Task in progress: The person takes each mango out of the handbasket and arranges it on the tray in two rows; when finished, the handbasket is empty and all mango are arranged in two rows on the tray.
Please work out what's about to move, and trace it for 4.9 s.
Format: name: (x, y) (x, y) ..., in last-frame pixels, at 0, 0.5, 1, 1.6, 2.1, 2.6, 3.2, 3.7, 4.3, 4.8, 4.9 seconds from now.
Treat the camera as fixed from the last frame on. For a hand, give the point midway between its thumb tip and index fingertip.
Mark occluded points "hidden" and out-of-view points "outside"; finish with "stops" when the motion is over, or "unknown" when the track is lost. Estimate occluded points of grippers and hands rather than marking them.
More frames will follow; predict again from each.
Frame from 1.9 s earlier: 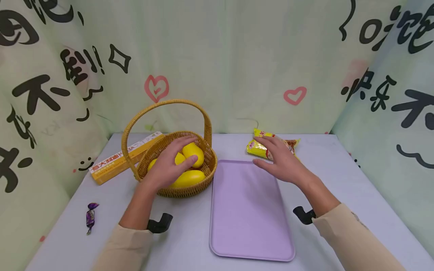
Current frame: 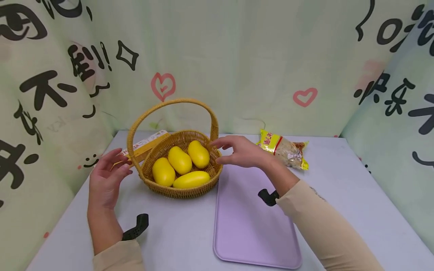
yellow mango: (192, 180) (192, 180) (192, 180) (190, 181) (190, 181) (193, 174) (197, 159) (208, 160) (227, 164) (240, 159) (242, 161)
left hand: (133, 154) (146, 163) (152, 167) stops
right hand: (218, 153) (204, 159) (196, 168) (195, 177) (195, 179) (195, 172) (201, 156) (213, 155) (231, 159) (244, 152) (246, 154)

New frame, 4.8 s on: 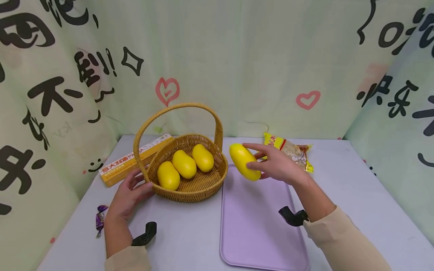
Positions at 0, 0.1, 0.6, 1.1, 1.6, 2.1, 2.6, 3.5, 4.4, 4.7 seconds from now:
yellow mango: (245, 162) (247, 164) (246, 179) (241, 182) (246, 184) (240, 182) (238, 181) stops
right hand: (249, 155) (251, 157) (248, 171) (245, 172) (251, 174) (244, 172) (244, 171) (244, 171) (244, 169) (244, 161)

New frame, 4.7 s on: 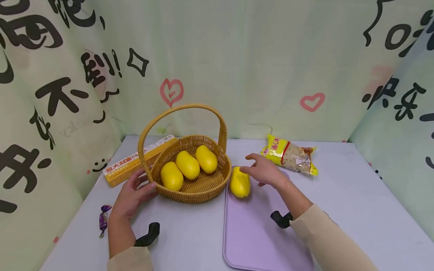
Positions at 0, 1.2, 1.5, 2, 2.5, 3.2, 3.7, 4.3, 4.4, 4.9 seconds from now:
right hand: (248, 163) (209, 147) (204, 144) (203, 145) (201, 148) (204, 156) (206, 159) (206, 157) (206, 155) (204, 151)

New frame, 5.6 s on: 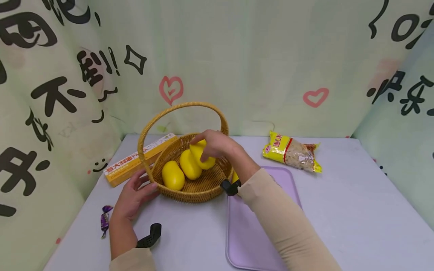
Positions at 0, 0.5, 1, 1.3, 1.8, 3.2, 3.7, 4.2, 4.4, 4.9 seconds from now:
yellow mango: (203, 154) (210, 151) (225, 157) (237, 159) (263, 164) (273, 182) stops
right hand: (204, 152) (211, 152) (226, 158) (239, 161) (262, 165) (270, 180) (270, 179) (261, 164) (253, 158) (237, 151)

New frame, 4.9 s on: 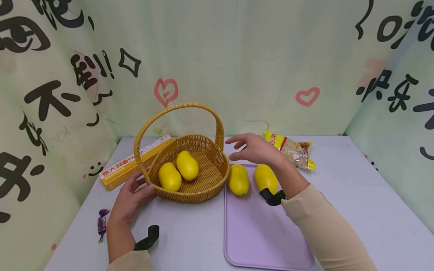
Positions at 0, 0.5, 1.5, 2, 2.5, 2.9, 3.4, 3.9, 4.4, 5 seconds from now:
yellow mango: (188, 166) (188, 166) (188, 166) (188, 166) (186, 166) (188, 164) (190, 156) (195, 152) (208, 157) (227, 163)
right hand: (233, 150) (217, 153) (192, 149) (190, 155) (188, 160) (189, 158) (192, 151) (197, 145) (209, 149) (229, 157)

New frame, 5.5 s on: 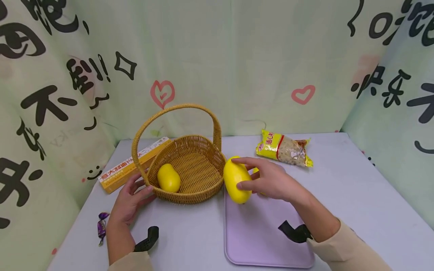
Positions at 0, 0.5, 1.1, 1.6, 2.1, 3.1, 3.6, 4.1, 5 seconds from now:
yellow mango: (237, 180) (242, 205) (239, 220) stops
right hand: (240, 172) (242, 196) (239, 212) (240, 212) (241, 209) (227, 173) (209, 167) (196, 163) (177, 162)

